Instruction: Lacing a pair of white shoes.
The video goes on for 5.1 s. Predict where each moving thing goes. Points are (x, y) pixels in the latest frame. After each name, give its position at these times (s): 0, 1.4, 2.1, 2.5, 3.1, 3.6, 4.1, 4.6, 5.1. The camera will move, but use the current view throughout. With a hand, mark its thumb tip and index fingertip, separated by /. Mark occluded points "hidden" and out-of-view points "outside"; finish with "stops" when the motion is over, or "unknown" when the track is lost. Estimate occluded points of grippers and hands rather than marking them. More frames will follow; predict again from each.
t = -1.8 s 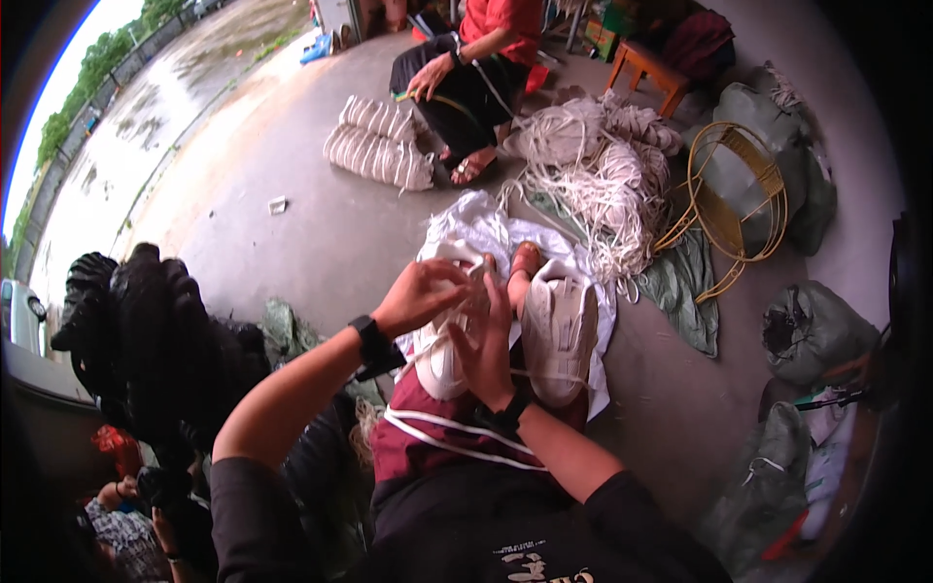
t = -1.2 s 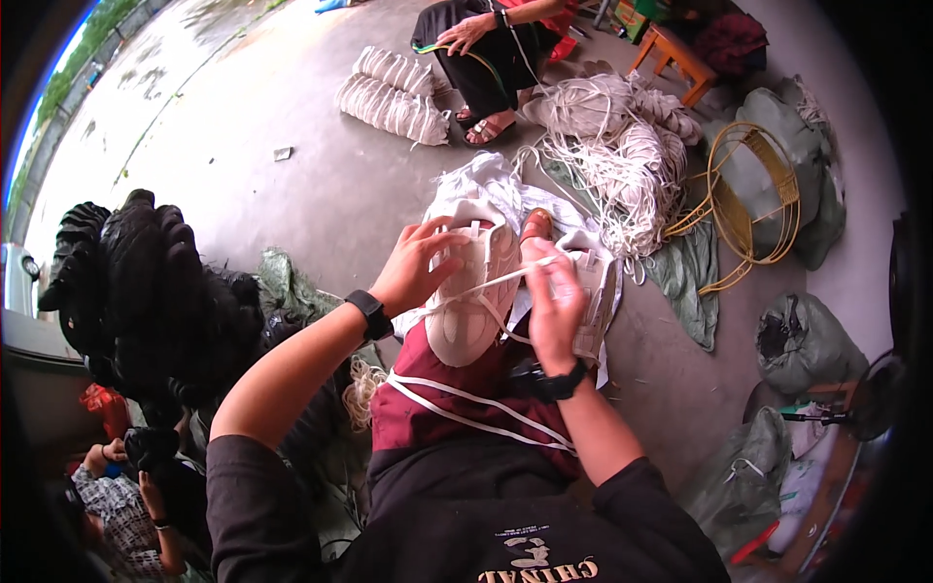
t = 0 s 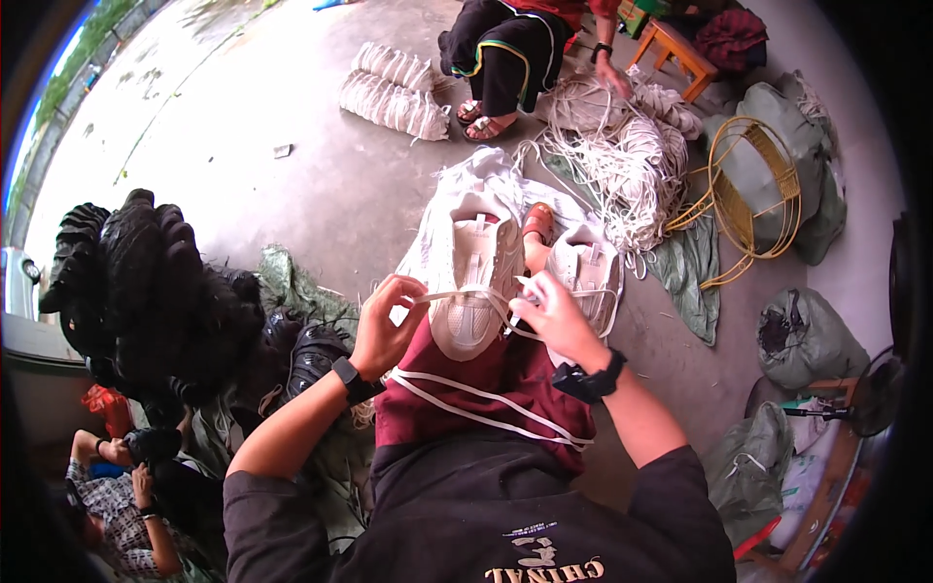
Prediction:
white sneaker: (474, 280) (460, 285) (464, 287) (464, 285) (466, 281) (480, 265) (496, 275) stops
flat white shoelace: (478, 293) (492, 263) (499, 260) (500, 262) (513, 304) (527, 334) (560, 331) (545, 288) (526, 304)
left hand: (430, 304)/(425, 297) (445, 293)/(439, 283) (476, 313)/(457, 237) unknown
right hand: (521, 298)/(531, 294) (598, 215)/(581, 218) (577, 201)/(560, 197) (582, 203)/(567, 202) (585, 303)/(575, 321) (581, 358)/(570, 379) (606, 363)/(595, 378) (691, 342)/(675, 346) (649, 349)/(650, 352)

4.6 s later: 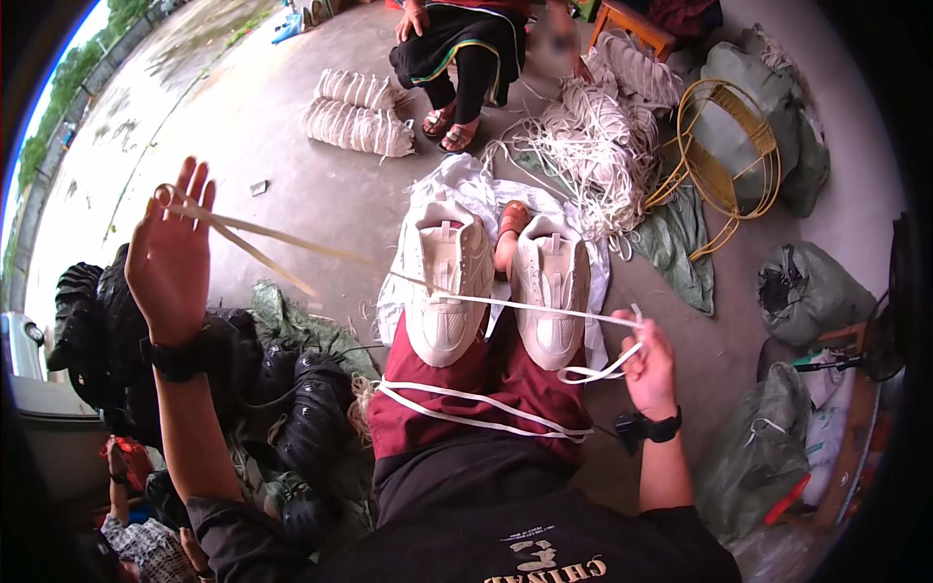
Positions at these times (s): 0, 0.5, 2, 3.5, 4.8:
white sneaker: (446, 286) (446, 286) (430, 282) (415, 307) (443, 281)
flat white shoelace: (445, 294) (478, 307) (355, 268) (229, 311) (276, 311)
left hand: (150, 208)/(175, 190) (334, 272)/(323, 257) (262, 250)/(257, 254) (48, 315)/(51, 320) (64, 330)/(61, 332)
right hand: (655, 323)/(637, 329) (611, 336)/(614, 338) (450, 286)/(481, 237) (443, 310)/(470, 257) (459, 290)/(491, 240)

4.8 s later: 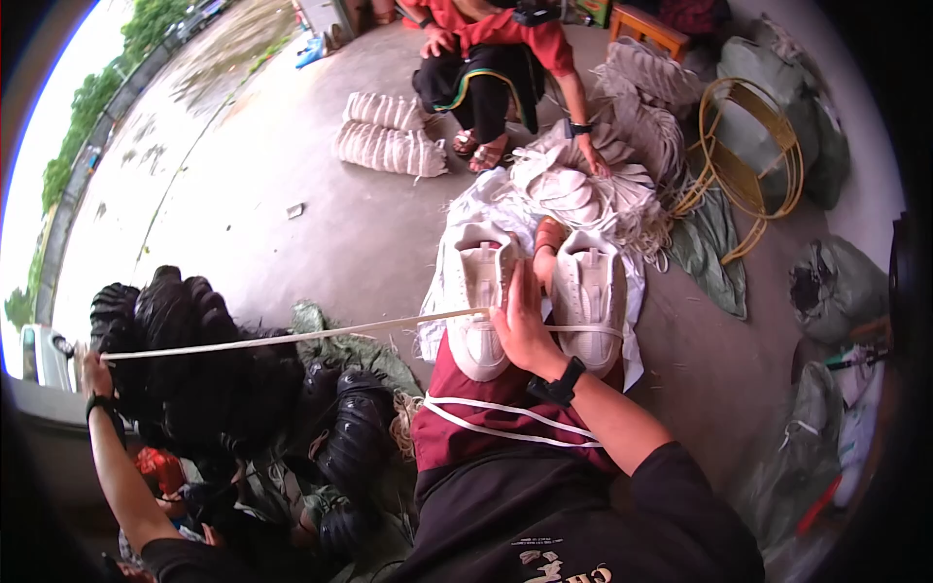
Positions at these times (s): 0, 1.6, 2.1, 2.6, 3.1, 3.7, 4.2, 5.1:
white sneaker: (480, 300) hidden (510, 284) (509, 283) (509, 285) (505, 288) (492, 292) (494, 292)
left hand: (99, 357)/(95, 359) (86, 344)/(88, 353) (89, 343)/(85, 348) (96, 335)/(94, 340) (93, 333)/(93, 336) (88, 324)/(91, 326) (93, 334)/(91, 338) (98, 334)/(94, 342)

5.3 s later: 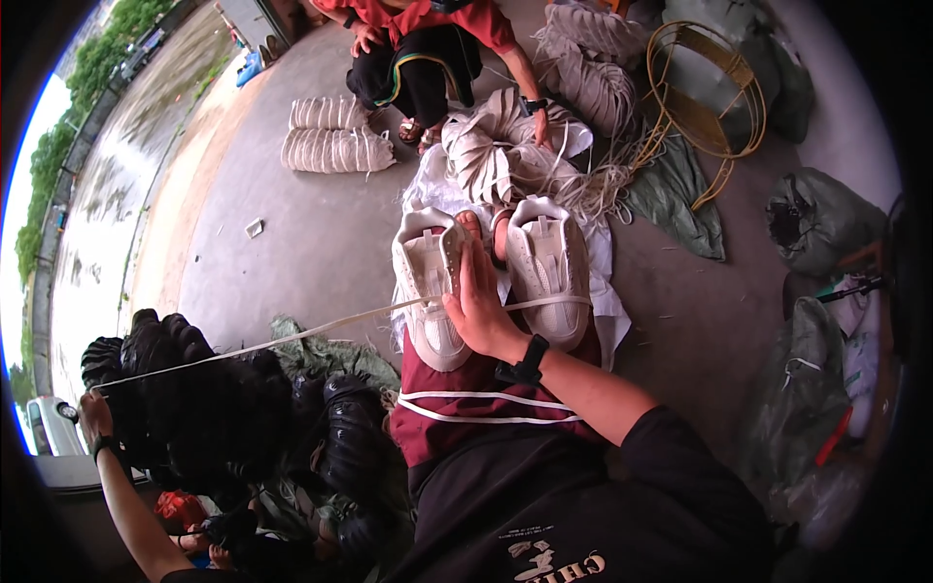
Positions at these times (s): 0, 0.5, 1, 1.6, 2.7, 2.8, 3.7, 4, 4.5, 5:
white sneaker: (432, 289) (433, 288) (434, 289) (421, 297) stops
flat white shoelace: (284, 340) (286, 343) (287, 345) (279, 350) (421, 401) (422, 400) (448, 379) (426, 384) (424, 352) (437, 358)
left hand: (95, 385)/(94, 393) (99, 401)/(94, 401) (99, 408)/(97, 409) (93, 414)/(88, 410) (374, 316)/(377, 326) (378, 316)/(380, 326) (398, 312)/(393, 321) (394, 320)/(392, 315) (402, 315)/(396, 316) (400, 311)/(398, 311)
right hand: (451, 294)/(474, 241) (453, 294)/(477, 241) (453, 296)/(479, 241) (442, 297)/(451, 237) (400, 574)/(400, 555) (400, 565)/(398, 547) unknown

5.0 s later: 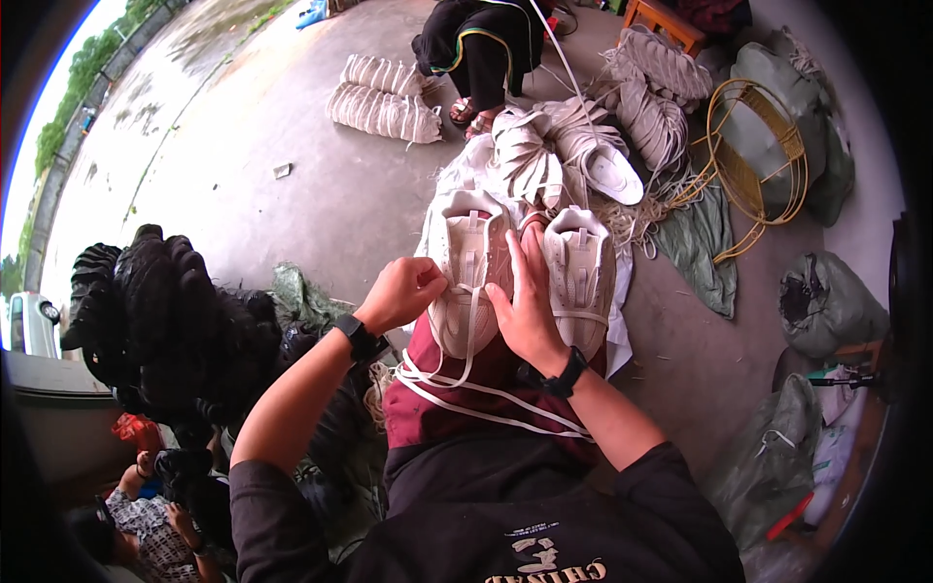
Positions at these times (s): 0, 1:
left hand: (443, 280)/(438, 281) (442, 279)/(454, 252)

